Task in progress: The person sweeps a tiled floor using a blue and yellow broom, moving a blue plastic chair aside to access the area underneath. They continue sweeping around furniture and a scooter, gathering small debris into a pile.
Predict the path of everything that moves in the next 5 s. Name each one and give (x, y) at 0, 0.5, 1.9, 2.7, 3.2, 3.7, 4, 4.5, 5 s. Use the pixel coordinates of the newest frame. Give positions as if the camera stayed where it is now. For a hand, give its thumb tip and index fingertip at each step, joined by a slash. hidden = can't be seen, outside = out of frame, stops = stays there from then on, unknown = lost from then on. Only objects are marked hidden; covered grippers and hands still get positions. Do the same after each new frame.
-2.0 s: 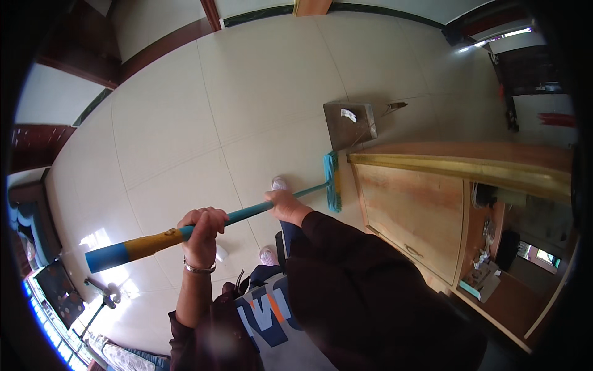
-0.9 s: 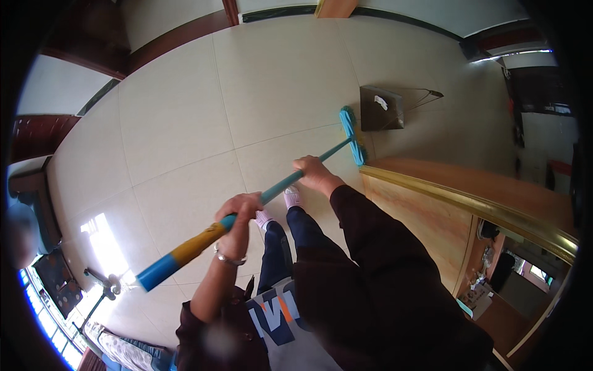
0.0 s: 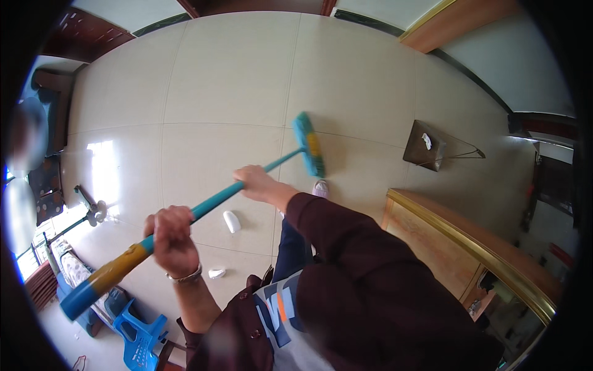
blue and yellow broom: (222, 196) (261, 195) (363, 81) (316, 48) (228, 16) (377, 12) outside outside outside
left hand: (164, 222)/(173, 239) (223, 235)/(225, 236) (359, 66)/(358, 68) (292, 20)/(295, 29) outside outside outside outside unknown
right hand: (242, 187)/(244, 184) (279, 182)/(281, 176) (357, 96)/(362, 94) (320, 69)/(321, 65) (243, 53)/(247, 49) (375, 33)/(379, 32) (310, 6)/(312, 4) (278, 9)/(281, 7) outside

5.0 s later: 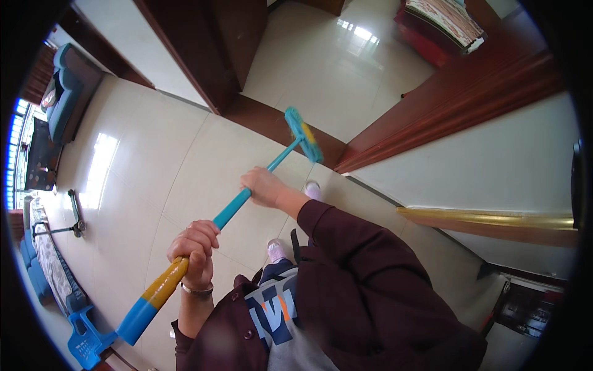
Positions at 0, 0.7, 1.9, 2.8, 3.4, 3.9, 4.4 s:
blue and yellow broom: (234, 205) (273, 108) (273, 102) (184, 287) (203, 300) (269, 294) (181, 341)
left hand: (205, 251)/(207, 255) (260, 80)/(256, 93) (258, 85)/(256, 97) (145, 333)/(157, 334) (164, 332)/(177, 339) (239, 327)/(247, 329) (167, 369)/outside
right hand: (249, 190)/(251, 190) (281, 125)/(284, 124) (278, 117)/(283, 113) (206, 274)/(205, 268) (224, 286)/(225, 283) (280, 276)/(282, 274) (188, 324)/(191, 323)

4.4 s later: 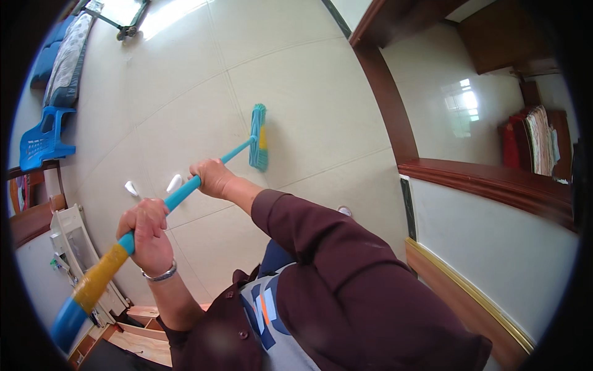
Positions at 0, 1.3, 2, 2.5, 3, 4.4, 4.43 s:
blue and yellow broom: (183, 191) (264, 61) (202, 22) (253, 25) outside outside outside
left hand: (144, 216)/(149, 234) (225, 45)/(226, 44) outside (222, 5)/(224, 8) outside outside outside
right hand: (195, 179)/(199, 181) (275, 77)/(285, 73) (219, 53)/(216, 50) (267, 43)/(267, 40) (196, 12)/(196, 10) outside outside

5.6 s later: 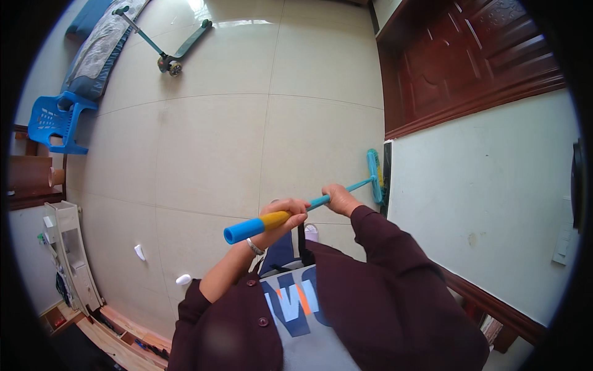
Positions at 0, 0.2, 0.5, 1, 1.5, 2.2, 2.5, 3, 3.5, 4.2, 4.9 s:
blue and yellow broom: (318, 201) (250, 188) (230, 162) (288, 131) (355, 79) (342, 70) (296, 43) (326, 17) (364, 29) (360, 4) outside
left hand: (304, 217)/(302, 218) (221, 182)/(223, 195) (185, 171)/(184, 184) (270, 98)/(271, 115) (352, 69)/(352, 69) (340, 32)/(334, 37) outside/(295, 3) outside (364, 3)/(363, 5) outside outside
right hand: (318, 200)/(321, 198) (265, 191)/(266, 188) (244, 164)/(248, 162) (296, 150)/(297, 146) (353, 90)/(353, 90) (332, 93)/(334, 92) (284, 72)/(289, 72) (321, 46)/(325, 45) (360, 53)/(361, 51) (356, 24)/(357, 22) outside

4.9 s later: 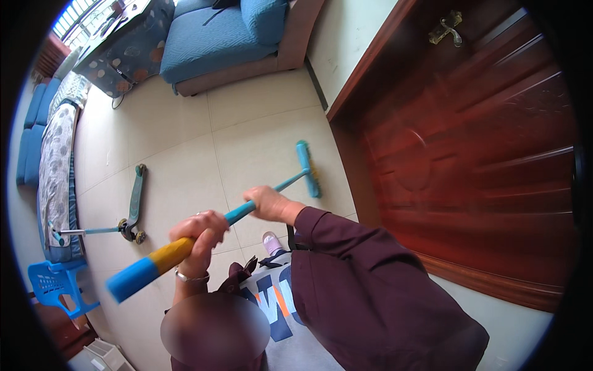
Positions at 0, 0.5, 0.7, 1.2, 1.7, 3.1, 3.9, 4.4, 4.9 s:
blue and yellow broom: (239, 212) (284, 147) (230, 135) (251, 122) (196, 124) (189, 80) (176, 133) (145, 229) (183, 235)
left hand: (214, 230)/(207, 243) (270, 138)/(270, 143) (210, 97)/(211, 111) (235, 109)/(232, 117) (169, 102)/(165, 120) (163, 66)/(167, 71) (149, 135)/(152, 139) (107, 237)/(116, 248) (147, 255)/(156, 261)
right hand: (250, 208)/(251, 205) (290, 158)/(289, 155) (233, 157)/(233, 155) (257, 137)/(257, 134) (209, 140)/(212, 137) (206, 93)/(205, 93) (196, 140)/(195, 134) (168, 233)/(169, 228) (207, 230)/(205, 226)

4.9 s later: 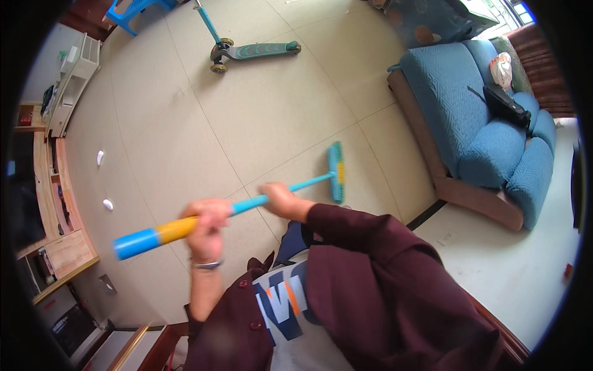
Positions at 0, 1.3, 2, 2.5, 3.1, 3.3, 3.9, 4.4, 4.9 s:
blue and yellow broom: (249, 204) (342, 70) (359, 16) outside outside (439, 5) (441, 10) (445, 27) outside
left hand: (208, 210)/(209, 225) (382, 35)/(355, 56) outside outside outside outside (447, 3)/(444, 1) (451, 26)/(448, 25) outside
right hand: (261, 202)/(265, 200) (326, 94)/(328, 90) (339, 41)/(345, 41) (359, 16)/(364, 14) (419, 10)/(420, 10) (432, 15)/(434, 16) (436, 21)/(437, 20) (445, 31)/(444, 29) (414, 8)/(419, 12)

